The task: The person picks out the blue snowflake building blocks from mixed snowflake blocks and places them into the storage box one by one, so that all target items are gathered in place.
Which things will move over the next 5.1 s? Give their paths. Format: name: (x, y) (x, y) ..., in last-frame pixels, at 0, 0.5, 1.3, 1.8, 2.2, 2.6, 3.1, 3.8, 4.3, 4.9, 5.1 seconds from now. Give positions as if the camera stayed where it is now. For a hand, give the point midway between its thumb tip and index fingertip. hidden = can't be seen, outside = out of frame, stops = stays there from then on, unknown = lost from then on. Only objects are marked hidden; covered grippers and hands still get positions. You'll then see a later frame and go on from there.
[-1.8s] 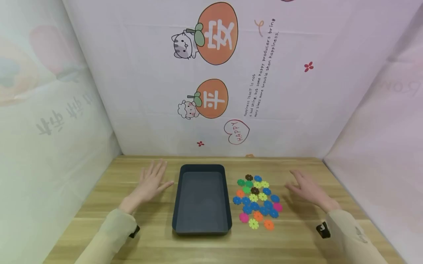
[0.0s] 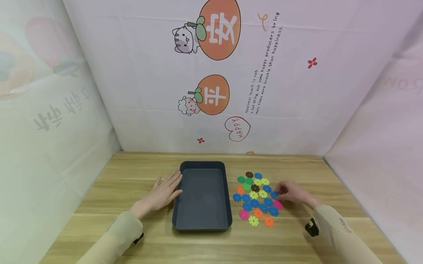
blue snowflake block: (275, 194) (274, 194) (275, 193) (271, 190) (258, 187) (243, 186) (220, 188) (195, 201) (191, 212) (189, 215) (189, 216)
right hand: (280, 197) (280, 197) (282, 193) (277, 188) (266, 186) (251, 186) (229, 185) (202, 199) (198, 209) (195, 211) (195, 211)

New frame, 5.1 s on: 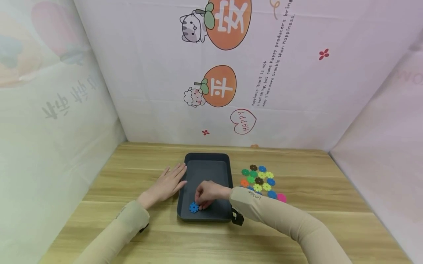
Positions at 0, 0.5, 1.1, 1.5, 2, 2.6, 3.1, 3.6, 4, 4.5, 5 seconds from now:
blue snowflake block: (270, 181) (270, 181) (270, 181) (270, 181) (270, 181) (270, 181) (270, 181) (270, 182) (269, 182) (269, 181) (262, 175)
right hand: (200, 203) (202, 201) (229, 185) (250, 182) (274, 182) (279, 182) (278, 184) (278, 184) (277, 184) (276, 181) (268, 174)

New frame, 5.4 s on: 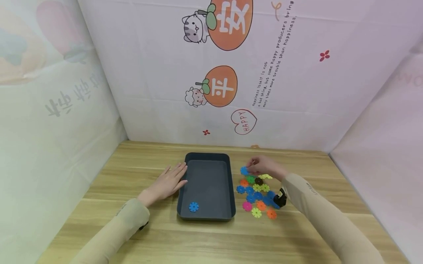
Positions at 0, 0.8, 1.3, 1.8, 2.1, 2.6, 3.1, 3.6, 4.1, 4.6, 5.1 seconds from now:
blue snowflake block: (245, 171) (210, 179) (198, 192) (195, 196) stops
right hand: (251, 170) (216, 176) (204, 188) (202, 192) (201, 193) (201, 194) (203, 191) (225, 176) (255, 164) (268, 165) (268, 170)

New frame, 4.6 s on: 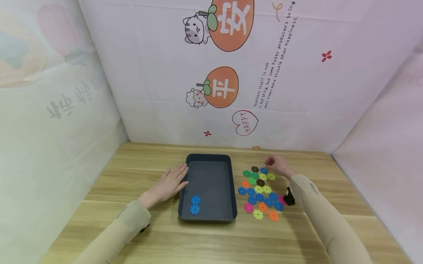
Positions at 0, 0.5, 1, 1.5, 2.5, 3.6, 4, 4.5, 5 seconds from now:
blue snowflake block: (264, 170) (264, 170) (263, 170) (264, 170) (264, 171) (228, 169) (213, 177) (200, 185) (197, 189)
right hand: (269, 166) (270, 171) (269, 171) (270, 172) (270, 171) (235, 167) (221, 174) (207, 181) (203, 185)

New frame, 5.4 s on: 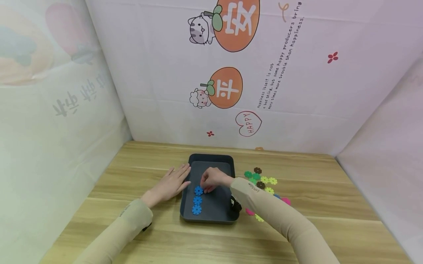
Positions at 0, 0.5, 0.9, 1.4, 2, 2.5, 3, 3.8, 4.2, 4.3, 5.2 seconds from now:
right hand: (205, 187) (205, 188) (205, 187) (216, 178) (256, 179) (281, 199) (290, 209) stops

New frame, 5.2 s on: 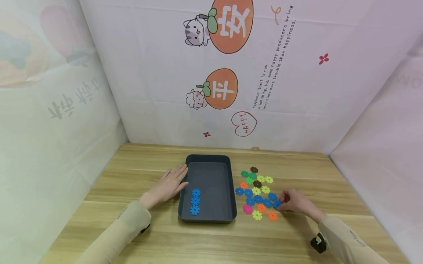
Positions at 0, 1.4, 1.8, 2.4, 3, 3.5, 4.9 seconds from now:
blue snowflake block: (277, 203) (239, 172) (219, 168) (203, 177) (197, 182) stops
right hand: (284, 207) (246, 170) (227, 166) (211, 174) (204, 179) (203, 180) (232, 169)

